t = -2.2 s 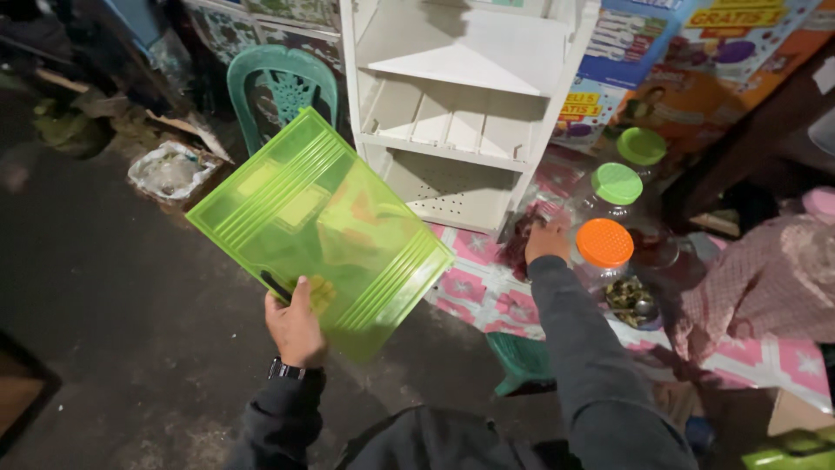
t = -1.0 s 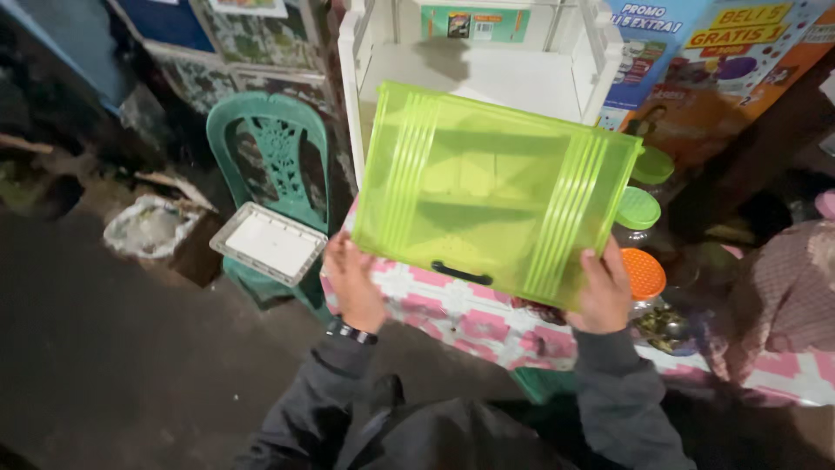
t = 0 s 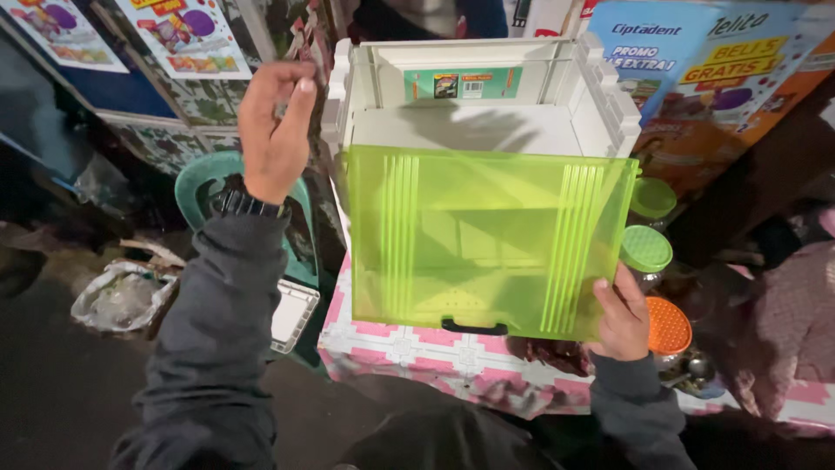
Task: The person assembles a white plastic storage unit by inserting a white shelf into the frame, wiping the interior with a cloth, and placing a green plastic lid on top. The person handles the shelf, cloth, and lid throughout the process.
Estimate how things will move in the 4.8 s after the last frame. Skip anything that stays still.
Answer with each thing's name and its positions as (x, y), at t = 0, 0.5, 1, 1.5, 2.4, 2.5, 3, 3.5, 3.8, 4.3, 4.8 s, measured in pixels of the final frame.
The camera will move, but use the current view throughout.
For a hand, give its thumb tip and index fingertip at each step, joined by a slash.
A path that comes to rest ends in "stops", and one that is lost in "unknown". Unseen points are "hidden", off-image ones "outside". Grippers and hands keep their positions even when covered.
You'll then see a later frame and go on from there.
left hand: (307, 84)/(306, 74) (365, 61)/(364, 58) (418, 35)/(412, 26) (604, 90)/(612, 57) (618, 123)/(646, 104) (618, 121)/(646, 103) (617, 124)/(647, 103) (621, 125)/(650, 100) (545, 8)/outside (310, 102)/(335, 92) (341, 114)/(367, 128)
right hand: (599, 282)/(598, 251) (594, 268)/(592, 235) (594, 262)/(592, 229) (595, 259)/(597, 227) (589, 257)/(589, 226) (588, 257)/(589, 226) (597, 261)/(594, 230) (615, 262)/(607, 236) (615, 266)/(609, 237) (612, 263)/(605, 236) (628, 257)/(612, 228)

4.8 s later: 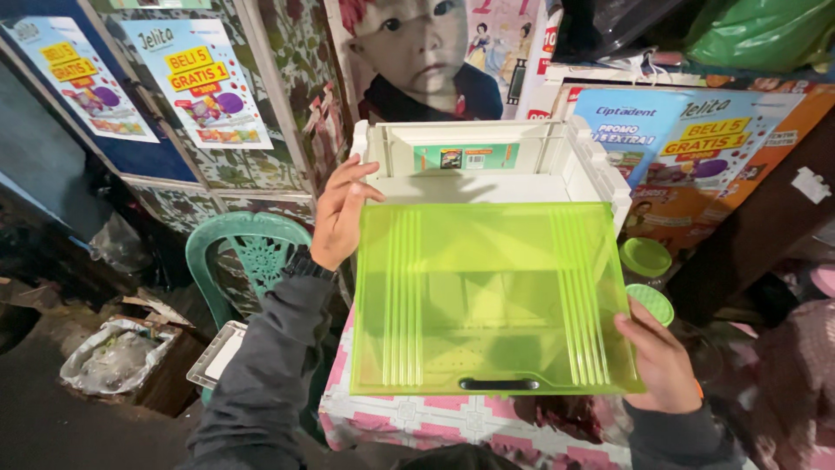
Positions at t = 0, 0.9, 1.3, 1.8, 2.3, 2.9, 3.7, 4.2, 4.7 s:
translucent green plastic lid with black handle: (491, 295) (491, 255) (490, 229) (487, 226) (481, 218) (482, 207) (480, 189) stops
left hand: (357, 186)/(379, 198) (342, 213)/(369, 193) (322, 243)/(362, 187) (360, 318)/(351, 195) (362, 297)/(348, 195) (365, 278)/(353, 198) (365, 252)/(360, 214) stops
right hand: (625, 318)/(607, 291) (636, 264)/(610, 233) (630, 236)/(607, 225) (636, 236)/(606, 220) (635, 262)/(630, 238) (623, 248)/(621, 229) (611, 235)/(612, 223) (605, 238)/(631, 216) (598, 240)/(628, 202)

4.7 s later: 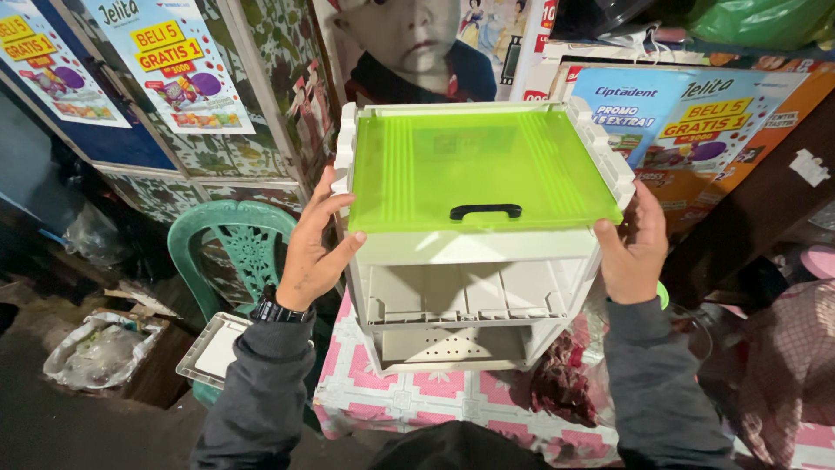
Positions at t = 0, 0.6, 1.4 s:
left hand: (362, 235)/(352, 199) (347, 248)/(325, 198) (219, 346)/(205, 319)
right hand: (599, 221)/(631, 182) (607, 240)/(650, 210) (393, 362)/(405, 335)

